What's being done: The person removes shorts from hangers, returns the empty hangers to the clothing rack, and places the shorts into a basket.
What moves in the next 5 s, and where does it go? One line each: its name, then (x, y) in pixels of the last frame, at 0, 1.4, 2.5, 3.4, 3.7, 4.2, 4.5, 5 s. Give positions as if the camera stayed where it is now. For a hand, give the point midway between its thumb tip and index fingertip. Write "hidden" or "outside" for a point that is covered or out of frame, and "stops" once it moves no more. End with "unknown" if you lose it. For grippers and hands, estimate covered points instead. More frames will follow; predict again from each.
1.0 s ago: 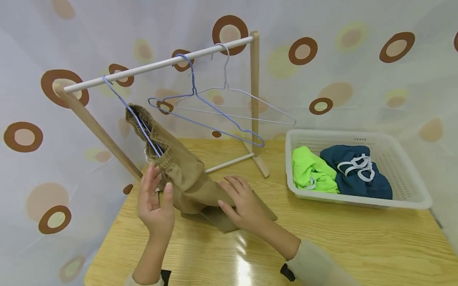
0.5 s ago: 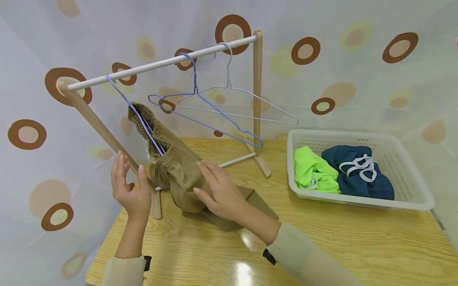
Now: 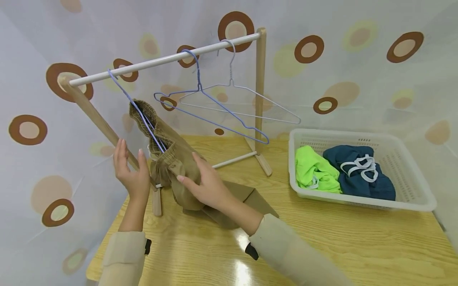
khaki shorts with white drawstring: (182, 165) (183, 167) (185, 168) (217, 181) (229, 184) (247, 198) (256, 202) (267, 210)
light blue wire hanger: (145, 120) (148, 119) (150, 117) (185, 124) (203, 129) (234, 146) (244, 156) (262, 166)
left hand: (142, 144) (130, 144) (131, 146) (132, 147) (130, 147) (132, 149) (159, 152) (186, 162)
right hand: (193, 163) (191, 164) (203, 157) (262, 158) (284, 163) (315, 176) (326, 182) (339, 193)

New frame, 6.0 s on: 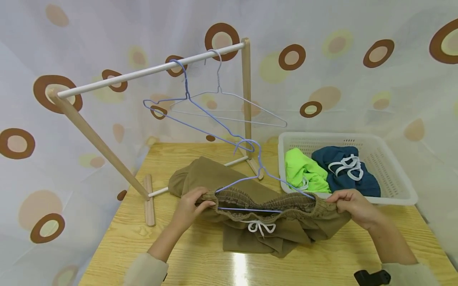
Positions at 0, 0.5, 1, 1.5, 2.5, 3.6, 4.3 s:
khaki shorts with white drawstring: (259, 216) (258, 215) (257, 216) (257, 214) (259, 212) (254, 214) (245, 214)
light blue wire hanger: (260, 191) (261, 195) (258, 195) (254, 193) (241, 184) (250, 178) (255, 183)
left hand: (218, 196) (223, 201) (221, 200) (218, 196) (197, 195) (204, 189) (213, 195)
right hand: (332, 202) (329, 203) (320, 202) (325, 197) (348, 193) (331, 205) (295, 210)

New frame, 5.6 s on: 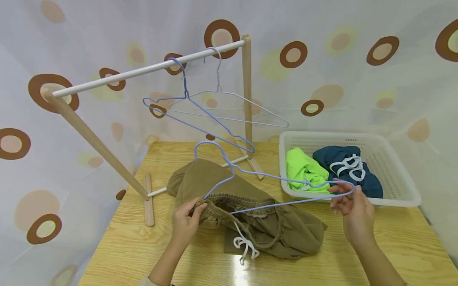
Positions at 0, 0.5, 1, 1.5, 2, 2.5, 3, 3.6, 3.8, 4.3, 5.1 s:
light blue wire hanger: (256, 189) (258, 191) (260, 192) (266, 196) (295, 192) (317, 179) (310, 162) (287, 167) (272, 170) (242, 165) (212, 144)
left hand: (213, 200) (216, 200) (214, 198) (206, 193) (203, 194) (209, 190) (226, 187) (234, 193) (228, 189) (191, 178) (124, 162)
right hand: (339, 183) (344, 187) (349, 191) (357, 200) (400, 207) (417, 211) (406, 205) (386, 205) (374, 199) (342, 193) (307, 183)

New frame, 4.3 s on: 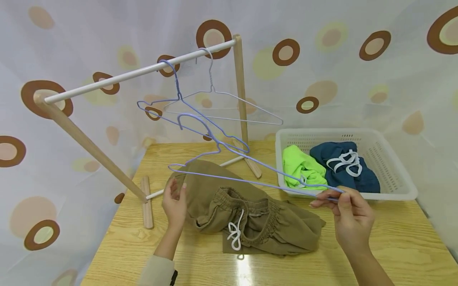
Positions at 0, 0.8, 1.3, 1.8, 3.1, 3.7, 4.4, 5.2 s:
khaki shorts with white drawstring: (243, 214) (243, 214) (243, 214) (243, 214) (243, 214) (243, 214) (237, 211) (234, 210)
light blue wire hanger: (236, 165) (202, 146) (189, 138) (179, 130) (159, 135) stops
left hand: (188, 179) (121, 166) (119, 165) (125, 163) (127, 168) stops
right hand: (335, 189) (301, 181) (282, 180) (260, 168) (220, 168) (228, 179) (246, 224) (243, 214)

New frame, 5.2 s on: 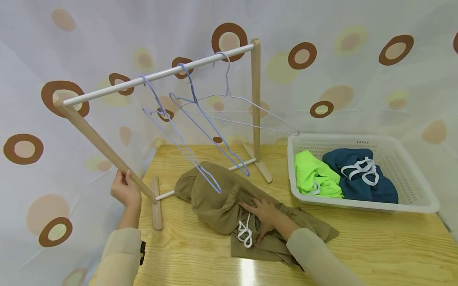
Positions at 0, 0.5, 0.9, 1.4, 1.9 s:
khaki shorts with white drawstring: (245, 214) (248, 214) (249, 215) (254, 218) hidden
left hand: (138, 168) (139, 171) (147, 182) (175, 190) unknown
right hand: (252, 219) (253, 221) (258, 220) (267, 219) unknown

